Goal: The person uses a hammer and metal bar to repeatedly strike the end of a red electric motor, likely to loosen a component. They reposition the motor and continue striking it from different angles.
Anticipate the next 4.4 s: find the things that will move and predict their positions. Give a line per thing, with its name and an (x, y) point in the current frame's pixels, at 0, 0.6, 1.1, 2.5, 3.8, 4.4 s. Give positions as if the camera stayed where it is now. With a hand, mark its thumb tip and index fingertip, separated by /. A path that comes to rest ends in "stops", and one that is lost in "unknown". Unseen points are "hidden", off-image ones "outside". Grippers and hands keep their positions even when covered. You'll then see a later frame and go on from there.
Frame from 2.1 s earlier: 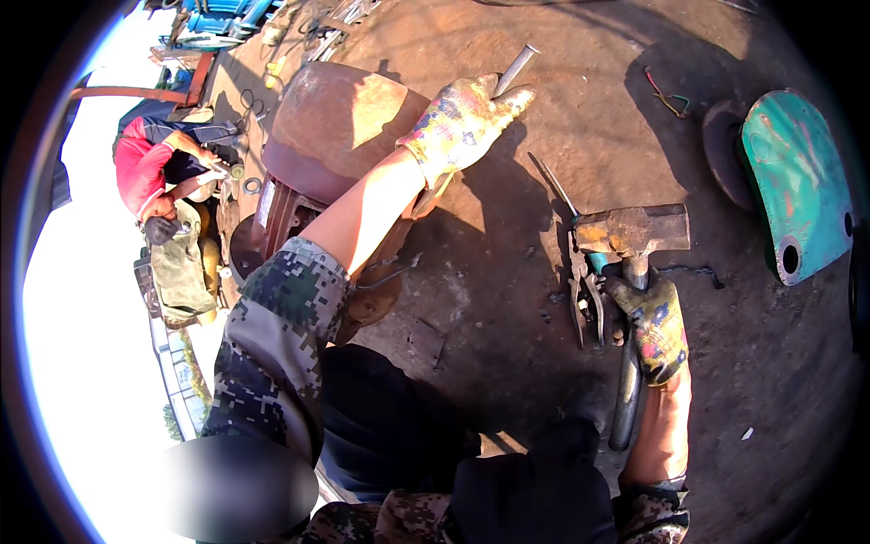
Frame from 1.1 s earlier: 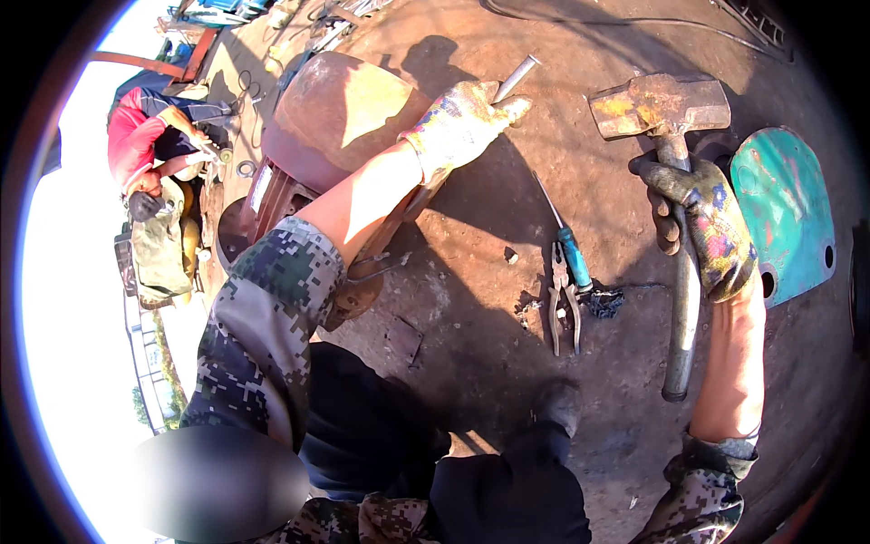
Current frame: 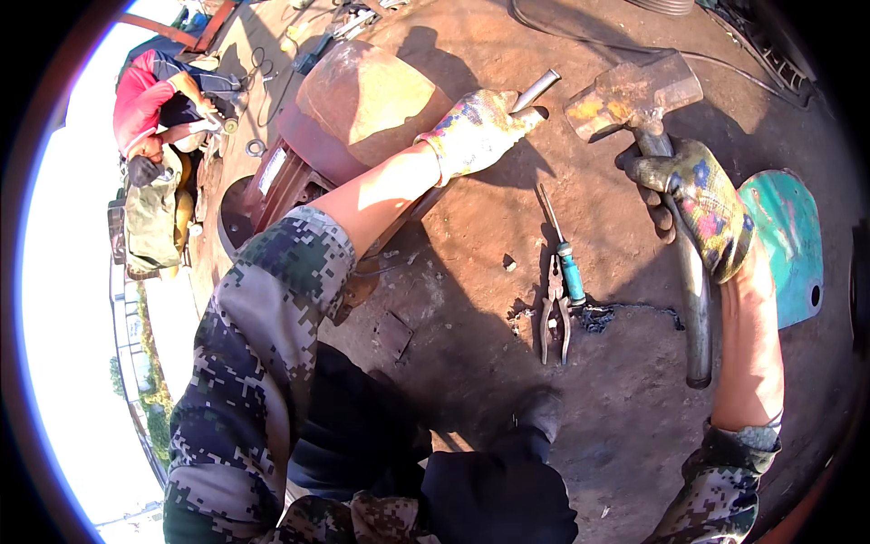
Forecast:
short-handled sledge hammer: (659, 160) (568, 395) (527, 388) (529, 379) stops
flat steel chisel bar: (483, 143) (421, 312) (431, 334) stops
teal-handled screwdriver: (561, 242) (561, 242) (561, 242) (472, 273) (469, 277) (482, 285)
red electric motor: (333, 156) (333, 156) (333, 156) (344, 183) (355, 188) (359, 191)
left hand: (541, 119)/(513, 128) (446, 320)/(447, 326) (455, 327)/(445, 318) (261, 226)/(252, 204) (276, 131)/(287, 100) (290, 139)/(291, 100)
right hand: (635, 168)/(634, 175) (556, 408)/(571, 395) (527, 398)/(530, 378) (488, 294)/(491, 291) (476, 293)/(477, 293) (481, 315)/(490, 319)

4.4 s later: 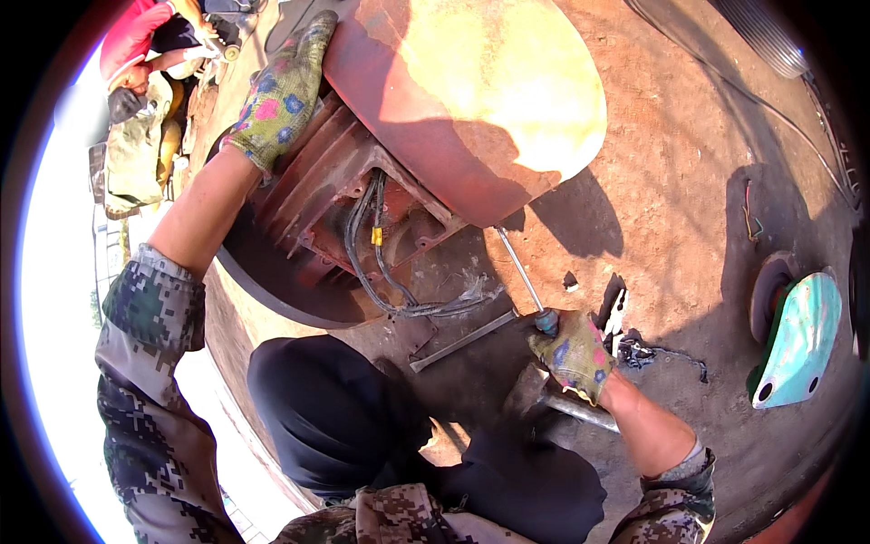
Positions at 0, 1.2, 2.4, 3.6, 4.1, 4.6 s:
short-handled sledge hammer: (555, 400) (555, 400) (575, 399) (595, 440) (562, 467) (494, 501)
flat steel chisel bar: (465, 340) (465, 340) (440, 318) (439, 304) (442, 312) (451, 297)
teal-handled screwdriver: (540, 307) (643, 308) stops
red electric motor: (401, 156) (391, 131) stops
left hand: (316, 73)/(327, 19) (420, 385)/(440, 369) (432, 346)/(422, 333) (423, 331)/(423, 339) (423, 340)/(421, 350) (429, 327)/(417, 324)
right hand: (530, 338)/(538, 343) (573, 372)/(587, 354) (576, 412)/(585, 396) (588, 440)/(606, 418) (567, 459)/(583, 429) (509, 488)/(530, 445)

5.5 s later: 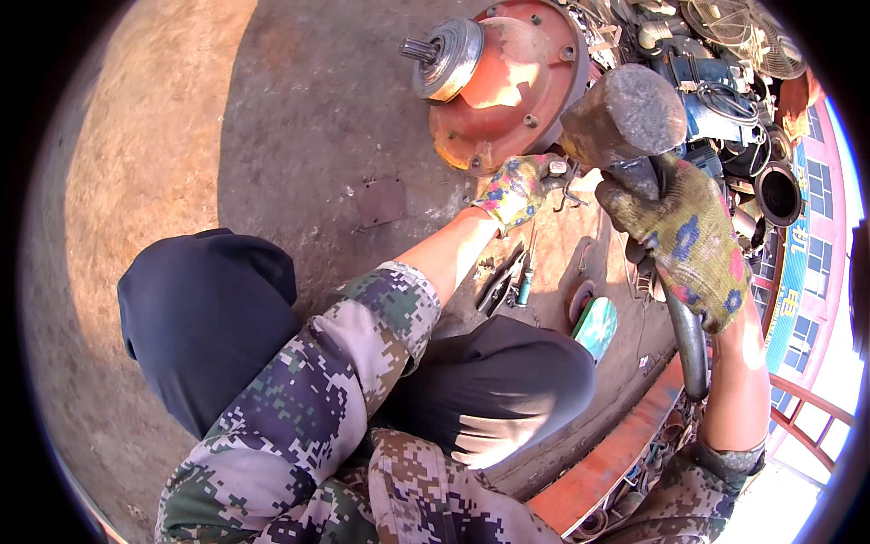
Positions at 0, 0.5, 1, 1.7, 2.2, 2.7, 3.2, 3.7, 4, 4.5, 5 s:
short-handled sledge hammer: (642, 184) (653, 216) (589, 303) (444, 329) (448, 322) (470, 330) (514, 341) (532, 332) (624, 306) (648, 286) (523, 364)
flat steel chisel bar: (555, 169) (549, 169) (523, 213) (544, 275) (598, 257) (601, 230) (600, 226) (599, 219) (597, 216) (597, 216) (507, 292)
left hand: (544, 181)/(547, 170) (544, 177)/(550, 175) (530, 223)/(534, 212) (530, 276)/(545, 267) (586, 277)/(602, 273) (606, 253)/(606, 245) (609, 248)/(606, 242) (609, 239)/(604, 231) (608, 236)/(603, 226) (607, 237)/(602, 231) (510, 306)/(501, 296)
right hand: (597, 193)/(610, 180) (613, 217)/(624, 196) (562, 312)/(559, 302) (420, 312)/(412, 312) (423, 312)/(415, 308) (448, 335)/(443, 328) (493, 348)/(480, 343) (512, 337)/(500, 334) (609, 310)/(598, 303) (637, 283)/(629, 281) (505, 362)/(507, 358)

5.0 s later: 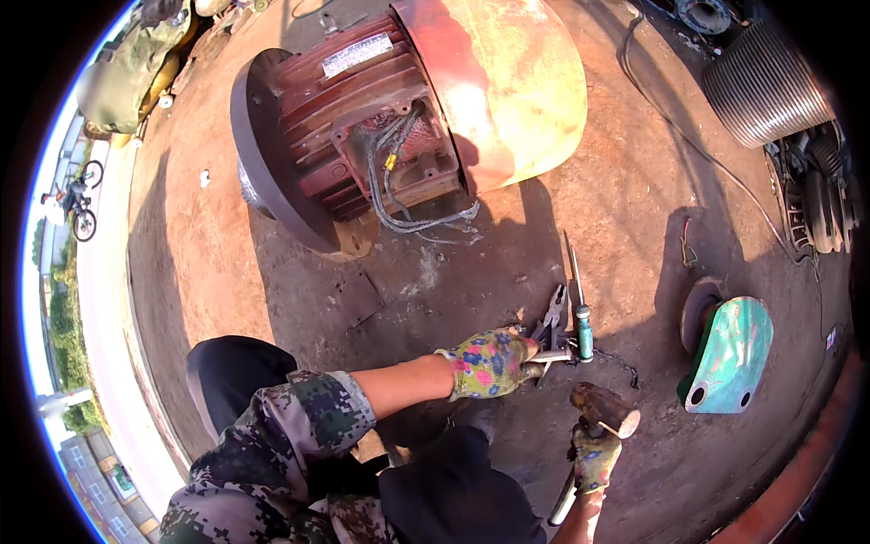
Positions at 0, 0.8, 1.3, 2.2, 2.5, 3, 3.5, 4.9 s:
short-handled sledge hammer: (595, 432) (540, 436) stops
flat steel chisel bar: (514, 359) (427, 368) stops
teal-handled screwdriver: (582, 306) (582, 306) (582, 306) (480, 277) (483, 278) (482, 280) (483, 279) (487, 273)
left hand: (534, 373)/(526, 359) (431, 318)/(445, 304) (340, 171)/(340, 103) (329, 73)/(329, 29) (326, 73)/(330, 29) (326, 74)/(333, 29) (328, 73)/(335, 28) (358, 69)/(352, 22)
right hand: (581, 427)/(591, 417) (555, 391)/(578, 380) (567, 379)/(588, 367) (478, 304)/(478, 288) (483, 303)/(482, 288) (477, 309)/(484, 291) (489, 305)/(480, 294) (487, 291)/(481, 289)

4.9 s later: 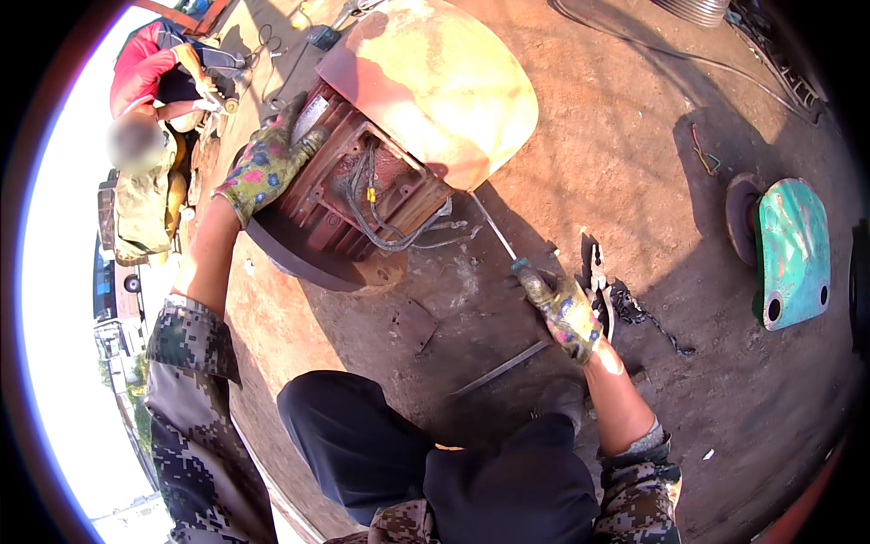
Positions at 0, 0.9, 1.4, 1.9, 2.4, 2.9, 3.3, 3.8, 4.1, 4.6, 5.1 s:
flat steel chisel bar: (500, 369) (500, 369) (500, 369) (499, 374) (493, 375) (490, 389) (489, 333) (500, 236) (490, 235) (396, 158) (374, 172)
teal-handled screwdriver: (515, 260) (632, 277) stops
red electric motor: (383, 143) (378, 148) (373, 142) (360, 146) (366, 119) (355, 105) (356, 112) (368, 112) (369, 107) (360, 91) (372, 81)
left hand: (320, 131)/(298, 96) (299, 191)/(296, 174) (319, 202)/(308, 206) (317, 199)/(305, 207) (265, 119)/(265, 123) (247, 118)/(257, 102) (250, 123)/(258, 110) (261, 132)/(272, 115) (256, 122)/(268, 107) (245, 103)/(254, 93) (248, 92)/(255, 87)
right hand: (519, 277)/(519, 278) (602, 331)/(606, 302) (531, 362)/(532, 355) (539, 360)/(535, 354) (526, 366)/(530, 358) (515, 401)/(518, 383) (531, 358)/(532, 339) (536, 280)/(539, 265) (539, 271)/(541, 259) (468, 178)/(477, 162) (439, 186)/(451, 162)

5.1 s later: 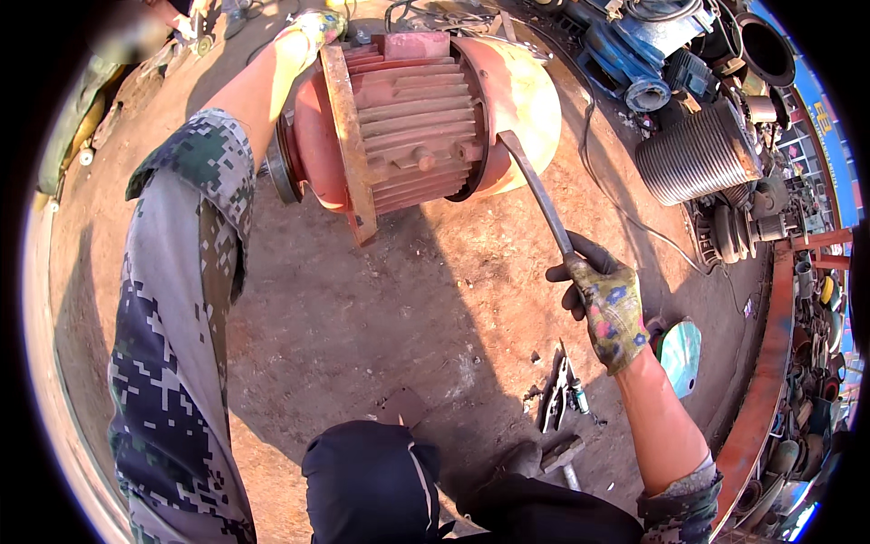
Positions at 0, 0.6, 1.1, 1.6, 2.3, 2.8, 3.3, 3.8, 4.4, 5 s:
short-handled sledge hammer: (565, 464) (565, 464) (566, 464) (594, 447) (652, 404) (605, 368) (600, 365) (592, 362) (588, 358) (598, 324)
flat steel chisel bar: (551, 215) (459, 252) (527, 270) (552, 163) (562, 165) (548, 168) stops
left hand: (348, 29)/(350, 32) (503, 316)/(552, 284) (547, 313)/(540, 302) (561, 203)/(574, 201) (578, 210)/(587, 204) (560, 217)/(565, 211) (569, 222)/(566, 213) (554, 213)/(580, 211) (552, 212)/(575, 207) (540, 208)/(572, 202)
right hand: (570, 259)/(563, 244) (509, 307)/(504, 311) (568, 472)/(573, 459) (554, 458)/(557, 450) (634, 408)/(628, 404) (575, 372)/(570, 354) (576, 369)/(566, 360) (565, 368)/(560, 355) (561, 366)/(557, 355) (558, 320)/(551, 313)

